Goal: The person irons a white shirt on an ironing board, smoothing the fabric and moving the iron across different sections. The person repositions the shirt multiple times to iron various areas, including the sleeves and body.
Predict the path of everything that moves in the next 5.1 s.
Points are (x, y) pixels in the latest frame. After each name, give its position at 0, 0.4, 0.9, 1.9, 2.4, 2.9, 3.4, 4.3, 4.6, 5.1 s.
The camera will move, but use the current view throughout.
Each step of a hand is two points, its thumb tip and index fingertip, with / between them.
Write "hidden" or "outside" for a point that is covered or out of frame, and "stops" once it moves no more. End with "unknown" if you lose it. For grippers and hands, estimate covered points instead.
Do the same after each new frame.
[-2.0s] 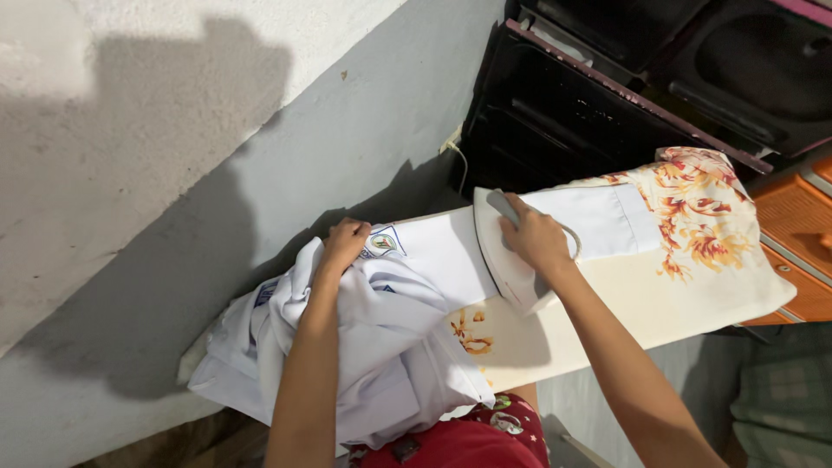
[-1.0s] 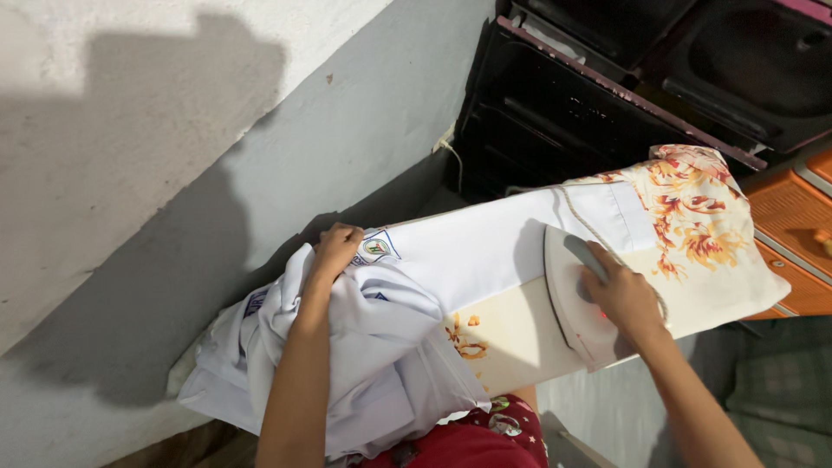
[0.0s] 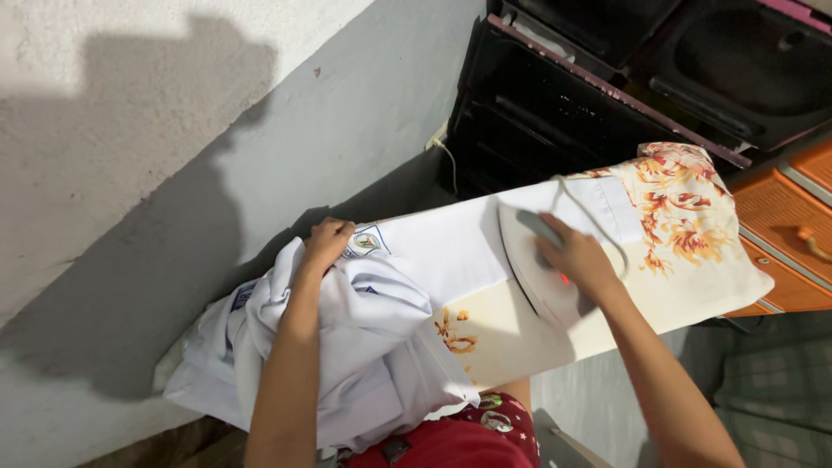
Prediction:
white clothes iron with gray handle: (543, 264) (527, 245) (542, 266) (500, 241) (503, 290) (487, 286) (469, 252) (483, 277) (497, 326) (441, 274)
white long-sleeved uniform shirt: (351, 319) (337, 310) (342, 319) (339, 320) (335, 319) (337, 321) (339, 324) (341, 327) (342, 326) (335, 325)
left hand: (351, 224)/(350, 226) (440, 314)/(442, 282) (411, 317)/(426, 304) (413, 321)/(421, 315) (420, 322)/(417, 318) (423, 322)/(418, 318) (417, 316)/(415, 311) (418, 316)/(402, 272) (417, 317)/(401, 274) (405, 323)/(404, 319)
right hand: (538, 243)/(543, 216) (522, 223)/(524, 193) (539, 255)/(533, 223) (490, 214)/(494, 184) (495, 268)/(495, 235) (477, 267)/(480, 234) (459, 228)/(463, 198) (471, 252)/(474, 221) (485, 307)/(489, 272) (428, 253)/(428, 222)

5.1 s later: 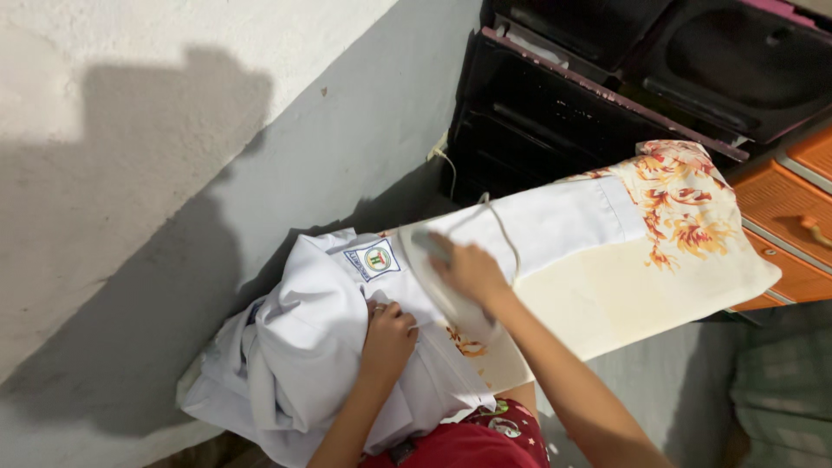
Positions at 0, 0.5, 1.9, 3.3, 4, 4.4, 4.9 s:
white clothes iron with gray handle: (445, 279) (437, 291) (744, 236) (738, 227) (735, 228) (630, 322) (517, 268)
white long-sleeved uniform shirt: (343, 333) (335, 332) (348, 335) (363, 330) (362, 330) (371, 329) (364, 336)
left hand: (411, 328)/(411, 325) (405, 330)/(402, 328) (433, 326)/(440, 316) (480, 347)/(477, 340) (474, 347)/(474, 337) (439, 311)/(436, 309) (377, 304)/(378, 291)
right hand: (431, 259)/(430, 229) (425, 278)/(427, 247) (739, 242)/(775, 244) (659, 235)/(667, 234) (750, 247)/(769, 245) (626, 309)/(640, 292) (513, 251)/(515, 223)

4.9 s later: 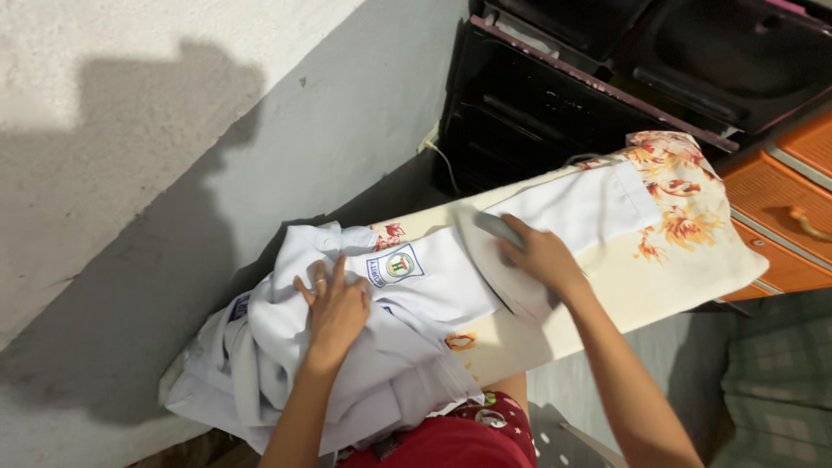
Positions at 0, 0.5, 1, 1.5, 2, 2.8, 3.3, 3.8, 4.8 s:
white clothes iron with gray handle: (506, 260) (488, 315) (454, 274) (570, 245) (540, 292) (490, 324) (461, 276) (634, 247) (801, 224)
left hand: (365, 296)/(366, 283) (375, 307)/(379, 276) (377, 303)/(368, 273) (373, 310)/(367, 275) (377, 306)/(372, 272) (397, 337)/(394, 324) (406, 334)/(389, 318) (471, 282)/(457, 263) (612, 246)/(609, 236)
right hand: (500, 242)/(504, 214) (478, 301)/(478, 267) (439, 249)/(448, 221) (568, 222)/(576, 194) (534, 279)/(535, 246) (478, 313)/(474, 273) (451, 262)/(454, 228) (638, 251)/(666, 244) outside/(828, 223)

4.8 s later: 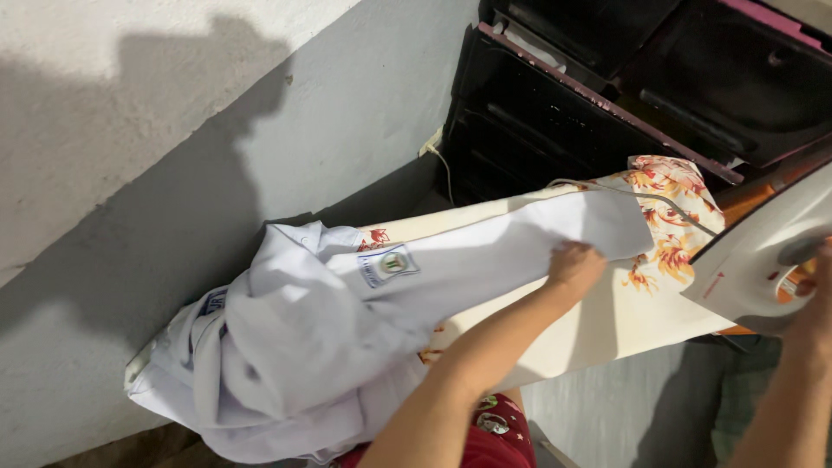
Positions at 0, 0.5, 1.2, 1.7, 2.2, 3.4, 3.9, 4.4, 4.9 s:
white clothes iron with gray handle: (774, 257) (775, 264) (531, 242) (473, 267) (405, 278) (422, 267) (411, 276) (401, 305) (484, 277)
white long-sleeved uniform shirt: (328, 328) (347, 326) (334, 335) (321, 338) stops
left hand: (588, 264)/(586, 255) (607, 304)/(626, 281) (354, 316)/(365, 294) (354, 356)/(334, 356) (363, 350)/(357, 319) (356, 346)/(327, 318) (330, 364)/(346, 342) (329, 361)/(352, 348) (335, 363)/(360, 363)
right hand: (802, 260)/(799, 259) (817, 274)/(811, 268) (541, 252)/(564, 211) (465, 270)/(478, 241) (390, 283)/(405, 252) (405, 259)/(424, 243) (399, 277)/(414, 252) (391, 314)/(407, 288) (472, 289)/(485, 267)

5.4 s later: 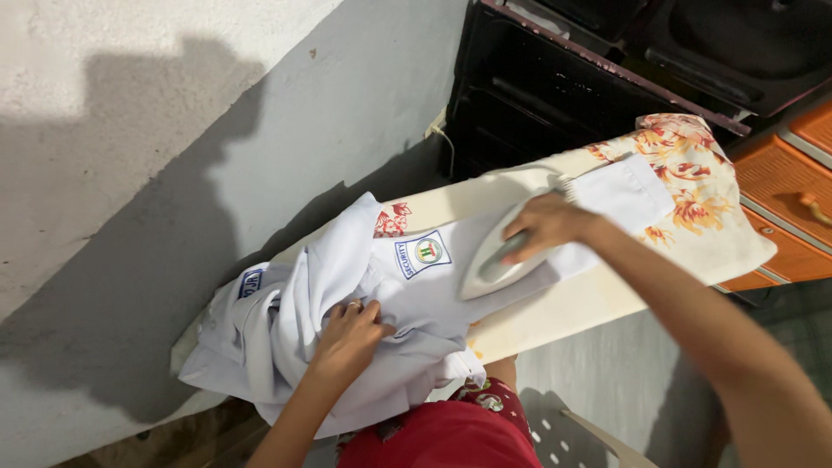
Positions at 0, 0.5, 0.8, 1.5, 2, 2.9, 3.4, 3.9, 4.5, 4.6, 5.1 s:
white clothes iron with gray handle: (511, 250) (478, 285) (511, 244) (500, 249) (546, 263) (539, 260) (580, 237) (579, 237) (770, 176) (760, 191) (740, 205)
white long-sleeved uniform shirt: (356, 312) (354, 312) (356, 313) (360, 316) (366, 315) (365, 318) (359, 313) (371, 312) stops
left hand: (366, 335)/(390, 332) (368, 335)/(391, 333) (366, 337)/(391, 335) (385, 346)/(388, 336) (410, 267)/(397, 252) (384, 264)/(371, 258) (374, 268)/(353, 269) (379, 258)/(373, 254) (361, 247)/(355, 247) (363, 248)/(356, 247) (356, 278)/(346, 260)
right hand: (508, 270)/(508, 247) (489, 311)/(484, 285) (514, 267)/(513, 246) (504, 274)/(501, 251) (552, 293)/(551, 262) (531, 276)/(540, 253) (573, 243)/(582, 223) (588, 249)/(593, 221) (766, 184)/(804, 174) (748, 203)/(779, 194) (725, 212)/(751, 210)

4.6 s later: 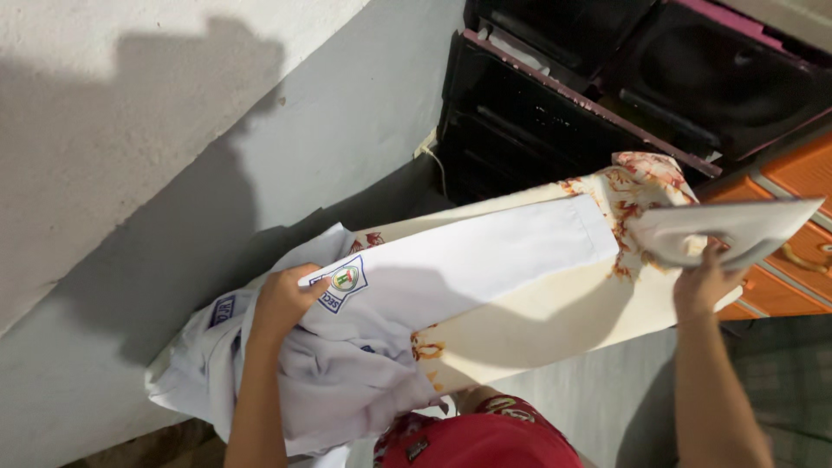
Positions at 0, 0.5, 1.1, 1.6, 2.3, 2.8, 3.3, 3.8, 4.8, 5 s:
white clothes iron with gray handle: (718, 234) (698, 247) (691, 245) stops
white long-sleeved uniform shirt: (341, 335) (342, 337) (337, 332) (328, 296) (344, 329) (341, 329) (377, 293) (399, 291) (407, 253) (413, 272)
left hand: (330, 280)/(324, 278) (324, 307)/(316, 289) (327, 260)/(328, 252) (258, 242)/(260, 237) (302, 365)/(311, 342) (310, 319)/(317, 300) (433, 156)/(418, 163) (437, 265)/(435, 206) (322, 184)/(329, 173) (270, 192)/(279, 182)
right hand: (710, 242)/(740, 235) (688, 250)/(714, 249) (529, 238)/(529, 196) (584, 194)/(578, 178) (559, 271)/(579, 263) (604, 211)/(608, 201) (516, 249)/(506, 249) (562, 197)/(551, 195) (461, 278)/(447, 277) (537, 240)/(520, 232)

